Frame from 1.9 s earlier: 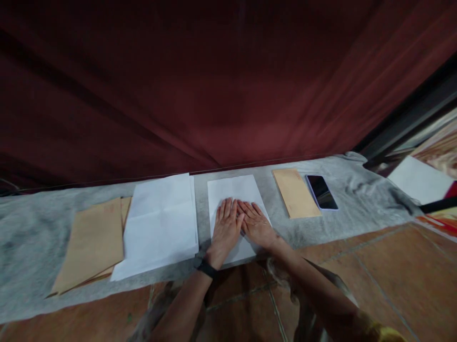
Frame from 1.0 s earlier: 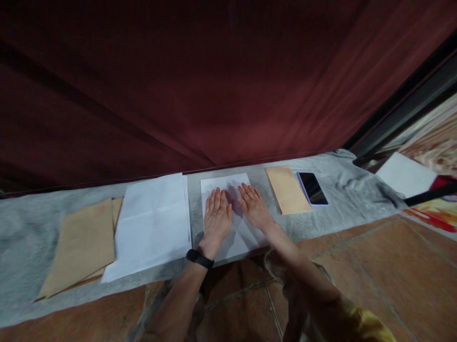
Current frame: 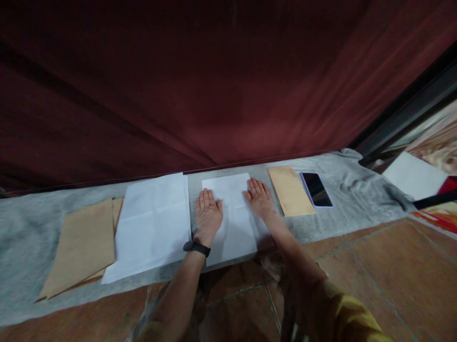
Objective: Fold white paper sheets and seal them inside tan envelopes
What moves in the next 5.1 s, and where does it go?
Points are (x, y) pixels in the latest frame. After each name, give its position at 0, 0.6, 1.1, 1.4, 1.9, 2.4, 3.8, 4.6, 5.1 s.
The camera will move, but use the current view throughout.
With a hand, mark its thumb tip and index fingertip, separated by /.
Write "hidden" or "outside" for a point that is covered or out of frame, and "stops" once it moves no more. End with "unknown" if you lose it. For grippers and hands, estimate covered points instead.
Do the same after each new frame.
white paper sheet: (232, 213) (232, 213) (232, 213) (232, 213) (233, 211) (234, 220) (233, 201) stops
left hand: (219, 201)/(210, 191) (236, 235)/(235, 217) (234, 248)/(223, 224) (231, 258)/(236, 236) (213, 247)/(226, 234) (216, 261)/(225, 242) (211, 205)/(209, 213) (212, 202)/(209, 209) (213, 201)/(209, 207)
right hand: (246, 192)/(250, 181) (238, 232)/(238, 213) (255, 229)/(255, 212) (258, 233)/(256, 215) (271, 223)/(259, 214) (265, 229)/(254, 228) (259, 203)/(259, 207) (259, 202)/(260, 205) (259, 201)/(262, 203)

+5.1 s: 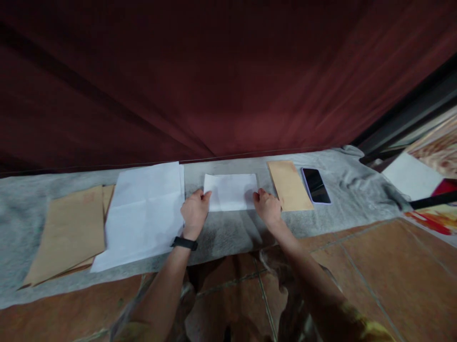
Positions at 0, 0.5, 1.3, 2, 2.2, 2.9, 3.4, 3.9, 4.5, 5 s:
left hand: (209, 193)/(204, 199) (205, 199)/(204, 200) (207, 198)/(202, 200) (206, 198)/(201, 201) (206, 199)/(201, 200) (217, 198)/(214, 187) (237, 208)/(233, 192) (231, 210)/(232, 194) (225, 206)/(220, 190) (230, 194)/(227, 180)
right hand: (256, 194)/(259, 197) (256, 194)/(260, 195) (256, 192)/(259, 193) (256, 192)/(260, 192) (256, 193)/(261, 193) (256, 193)/(261, 194) (257, 193)/(261, 194) (224, 202)/(225, 190) (236, 199)/(238, 186) (243, 199)/(246, 185)

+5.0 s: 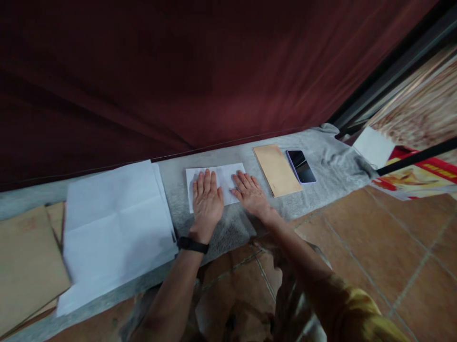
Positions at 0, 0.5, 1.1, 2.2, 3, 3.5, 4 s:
left hand: (219, 189)/(213, 174) (218, 185)/(208, 173) (210, 188)/(198, 175) (208, 189)/(195, 177) (226, 197)/(221, 180) (223, 201)/(220, 186) (226, 203)/(221, 186)
right hand: (233, 192)/(234, 177) (236, 192)/(237, 177) (254, 196)/(256, 202) (228, 186)/(230, 171) (241, 180)/(247, 169) (231, 183)/(232, 171) (234, 184)/(238, 171)

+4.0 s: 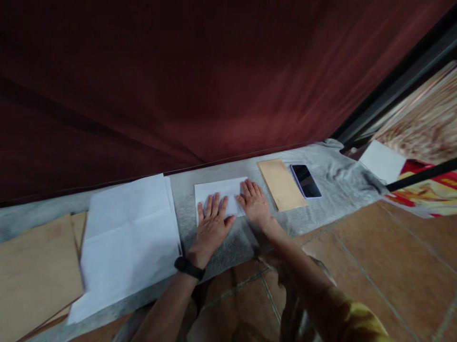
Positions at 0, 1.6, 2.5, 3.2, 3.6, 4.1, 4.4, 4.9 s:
white paper sheet: (224, 199) (234, 195) (238, 213) stops
right hand: (239, 197)/(243, 184) (237, 221)/(232, 227) (233, 227)/(229, 209) (239, 219)/(238, 201) unknown

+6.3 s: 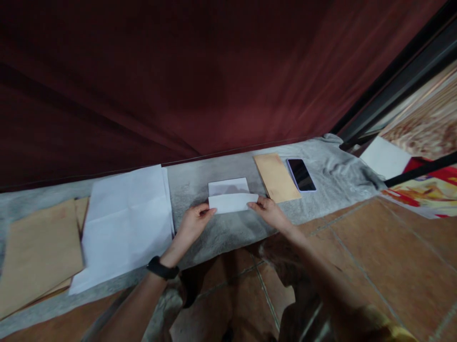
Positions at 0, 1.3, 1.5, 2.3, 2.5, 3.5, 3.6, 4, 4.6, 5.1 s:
left hand: (215, 210)/(215, 213) (212, 200)/(211, 204) (212, 200)/(210, 204) (212, 198)/(210, 201) (212, 198)/(210, 201) (212, 197)/(206, 195) (212, 197)/(208, 195) (242, 217)/(240, 201) (243, 223)/(242, 204) (234, 221)/(237, 208)
right hand: (250, 204)/(249, 207) (247, 193)/(250, 187) (246, 192)/(250, 186) (247, 191)/(249, 187) (247, 191)/(249, 188) (247, 192)/(247, 191) (247, 192)/(247, 191) (247, 192)/(247, 192) (248, 193)/(248, 189) (227, 204)/(226, 190)

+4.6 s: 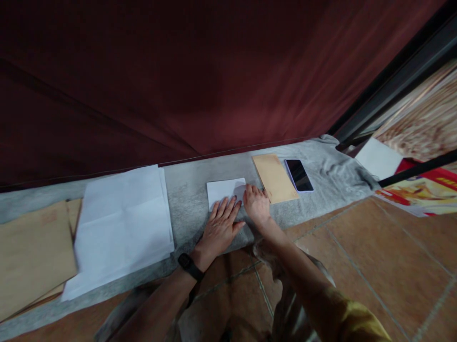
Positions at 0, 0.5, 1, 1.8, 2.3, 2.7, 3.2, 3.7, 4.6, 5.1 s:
white paper sheet: (227, 194) (227, 194) (227, 194) (227, 194) (227, 194) (228, 192) (227, 190) (226, 193) (231, 213) (229, 206)
left hand: (242, 224)/(241, 205) (233, 222)/(236, 208) (222, 214)/(217, 197) (218, 211)/(214, 195) (217, 210)/(222, 202) (217, 211)/(225, 203) (210, 207)/(217, 203) (208, 194)/(208, 193) (215, 204)/(213, 208) (220, 201)/(217, 203)
right hand: (247, 194)/(246, 190) (226, 205)/(225, 191) (229, 203)/(231, 188) (235, 206)/(237, 189) (229, 212)/(225, 199) (230, 209)/(225, 198) (245, 203)/(235, 194) (248, 191)/(241, 189) (246, 201)/(242, 202) (240, 195)/(242, 198)

